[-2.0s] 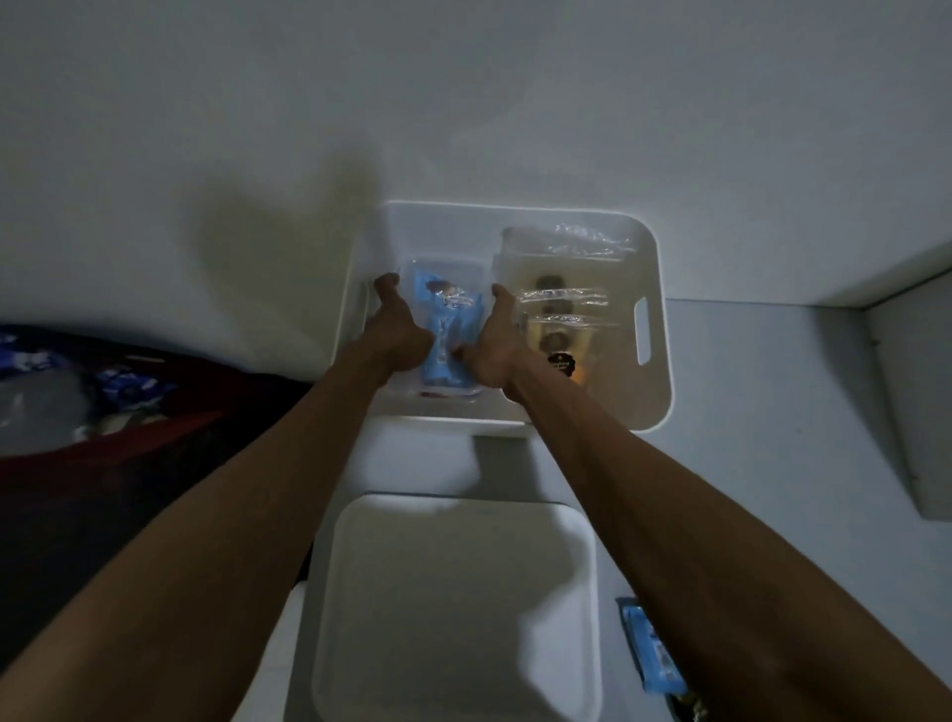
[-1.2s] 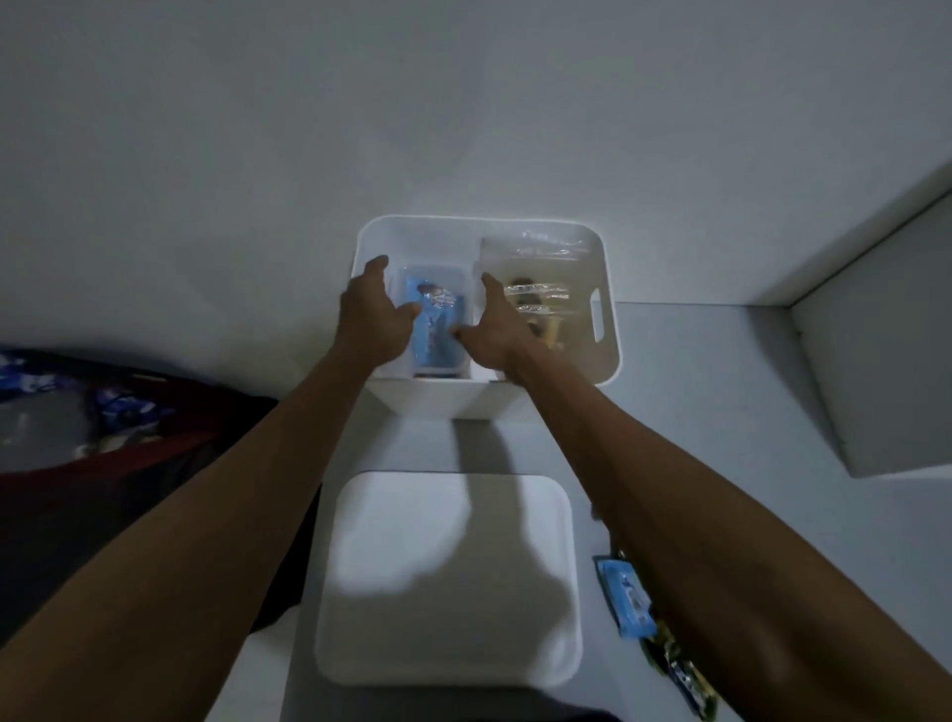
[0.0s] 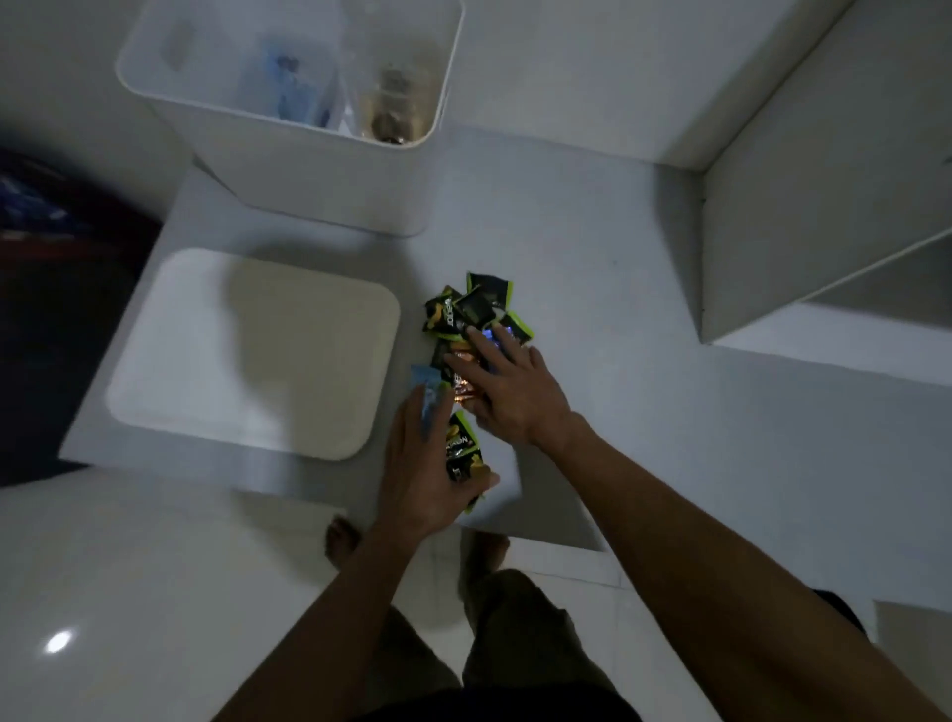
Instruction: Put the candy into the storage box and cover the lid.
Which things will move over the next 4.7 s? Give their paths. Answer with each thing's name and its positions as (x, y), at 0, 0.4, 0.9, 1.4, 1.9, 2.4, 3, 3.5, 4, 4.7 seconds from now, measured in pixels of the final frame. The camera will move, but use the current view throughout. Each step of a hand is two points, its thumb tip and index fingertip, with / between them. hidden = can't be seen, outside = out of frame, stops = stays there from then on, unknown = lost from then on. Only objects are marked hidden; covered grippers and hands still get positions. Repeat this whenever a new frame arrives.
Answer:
bunch of light blue and black candies: (446, 423) (449, 423) (460, 415) (470, 413) (436, 333) (274, 30) hidden hidden hidden hidden
bunch of orange and blue candies: (476, 365) (528, 403) (536, 412) (538, 412) (545, 341) (394, 44) (349, 103) hidden hidden hidden
bunch of black and green candies: (464, 304) (464, 304) (464, 304) (464, 304) (464, 304) (464, 304) (464, 304) (464, 304) (485, 293) (502, 286)
left hand: (500, 476)/(447, 389) (487, 452)/(450, 403) (488, 412)/(459, 392) (494, 398)/(481, 392) (470, 319)/(448, 299) outside (311, 2)/(312, 34) (331, 85)/(335, 91) (476, 280)/(486, 272) (505, 292)/(503, 261)
right hand: (464, 403)/(455, 355) (513, 430)/(514, 398) (525, 400)/(538, 379) (529, 395)/(548, 373) (533, 321)/(562, 292) (376, 6)/outside (372, 23)/(390, 19) (553, 154)/(572, 148) (469, 323)/(502, 304) (552, 300)/(560, 300)

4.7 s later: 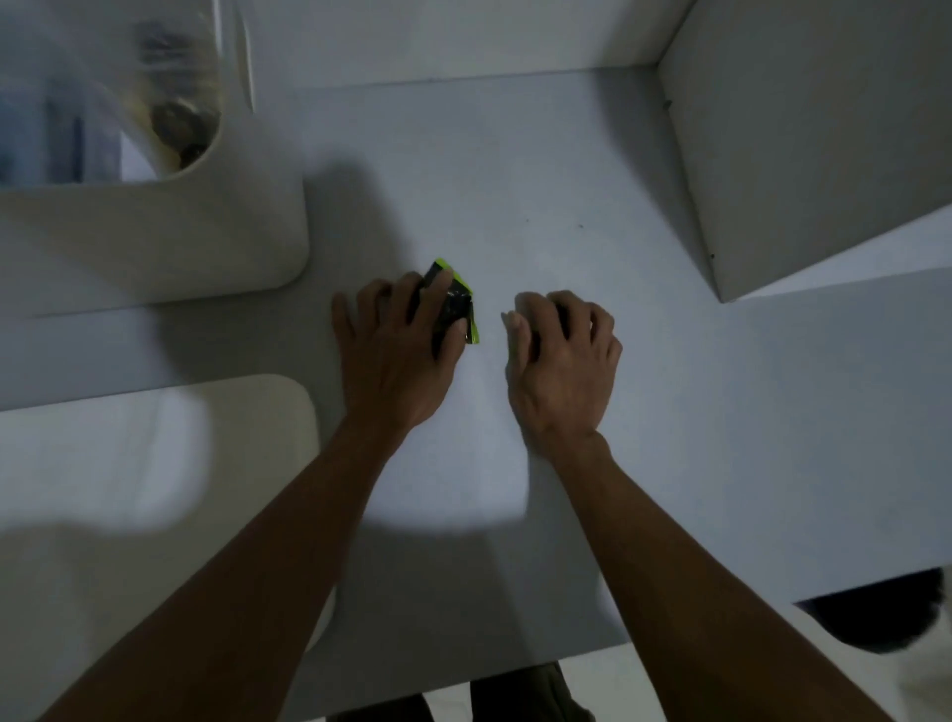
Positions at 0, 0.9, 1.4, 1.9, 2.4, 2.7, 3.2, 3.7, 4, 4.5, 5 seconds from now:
bunch of black and green candies: (445, 305) (419, 332) outside (2, 55) hidden hidden hidden hidden hidden hidden hidden
small bunch of black and green candies: hidden (551, 333) outside (84, 12) hidden hidden hidden hidden hidden hidden hidden
white plastic lid: (134, 551) (134, 551) (134, 551) (134, 551) (134, 551) (134, 551) (134, 551) (134, 551) (116, 553) outside outside
left hand: (453, 323)/(435, 278) (430, 333)/(410, 310) outside outside outside outside outside outside outside outside outside
right hand: (521, 316)/(529, 308) (525, 319)/(563, 282) outside outside outside outside (231, 561)/(279, 486) (260, 562)/(332, 510) (257, 560)/(334, 516) (108, 694)/(302, 586) outside/(48, 228)

